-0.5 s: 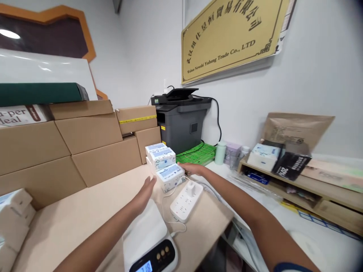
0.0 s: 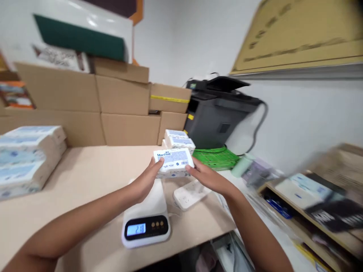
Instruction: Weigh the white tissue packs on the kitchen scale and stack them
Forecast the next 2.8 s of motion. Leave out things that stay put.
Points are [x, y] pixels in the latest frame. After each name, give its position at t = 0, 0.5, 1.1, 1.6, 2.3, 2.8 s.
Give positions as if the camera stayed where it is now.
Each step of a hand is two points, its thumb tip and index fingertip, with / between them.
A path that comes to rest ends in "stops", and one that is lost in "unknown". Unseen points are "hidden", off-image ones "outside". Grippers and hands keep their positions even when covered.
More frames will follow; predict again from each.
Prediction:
white Manhua tissue pack: [174, 162] [152, 182] [153, 182] [153, 182] [148, 185] [5, 162]
right hand: [183, 164]/[178, 153] [166, 189]/[167, 170] [175, 178]/[180, 162] [176, 178]/[178, 163] [162, 179]/[165, 172] [28, 174]/[56, 135]

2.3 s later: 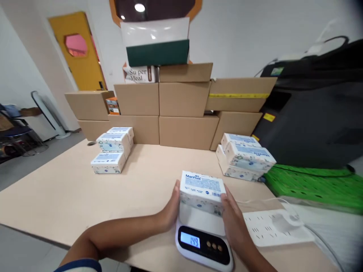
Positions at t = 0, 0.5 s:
white Manhua tissue pack: [202, 191] [110, 149]
left hand: [174, 182]/[183, 175] [83, 156]/[103, 148]
right hand: [223, 191]/[223, 182] [120, 159]/[133, 132]

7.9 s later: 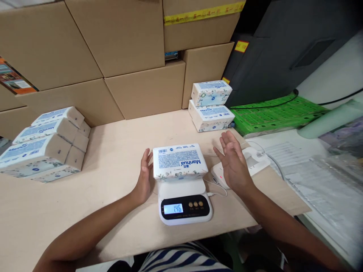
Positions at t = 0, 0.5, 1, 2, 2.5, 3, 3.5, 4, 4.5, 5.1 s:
white Manhua tissue pack: [180, 162] [180, 162] [182, 167] [47, 214] [50, 203] [45, 190] stops
white Manhua tissue pack: [214, 119] [214, 119] [214, 119] [214, 119] [214, 119] [214, 119] [214, 119] [214, 119] [195, 111] [177, 168]
right hand: [228, 142]/[224, 129] [251, 139]/[232, 131] [214, 156]/[211, 142] [59, 223]/[51, 202] [56, 213]/[51, 194] [83, 198]/[69, 170] [216, 115]/[227, 99] [224, 95]/[224, 95] [205, 75]/[208, 72] [209, 157]/[207, 137]

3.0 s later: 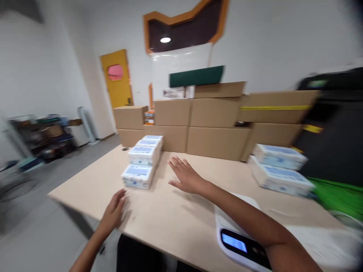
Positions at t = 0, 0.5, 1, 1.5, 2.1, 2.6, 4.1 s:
white Manhua tissue pack: [285, 181] [285, 181] [285, 181] [270, 157] [248, 197] [250, 198] [254, 199]
left hand: [128, 197]/[127, 193] [188, 168]/[189, 166] unknown
right hand: [169, 182]/[167, 163] [297, 169]/[314, 161] [308, 156]/[309, 157] [286, 135]/[288, 134] [291, 195]/[286, 184] [286, 204]/[273, 190] [305, 199]/[275, 187]

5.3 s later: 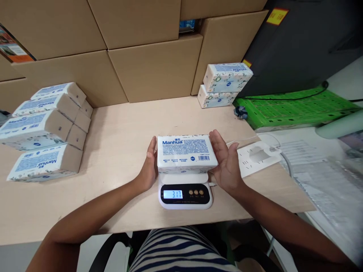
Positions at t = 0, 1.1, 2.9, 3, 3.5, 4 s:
white Manhua tissue pack: [186, 153] [183, 153] [24, 176] [19, 176] [5, 169] [5, 169]
left hand: [148, 149]/[155, 135] [94, 152]/[114, 140] outside outside [114, 158]/[112, 136] [139, 140]/[137, 120]
right hand: [237, 140]/[210, 128] [288, 141]/[271, 120] [5, 206]/[12, 183] [21, 199]/[24, 174] [172, 103]/[174, 88] [235, 101]/[234, 89]

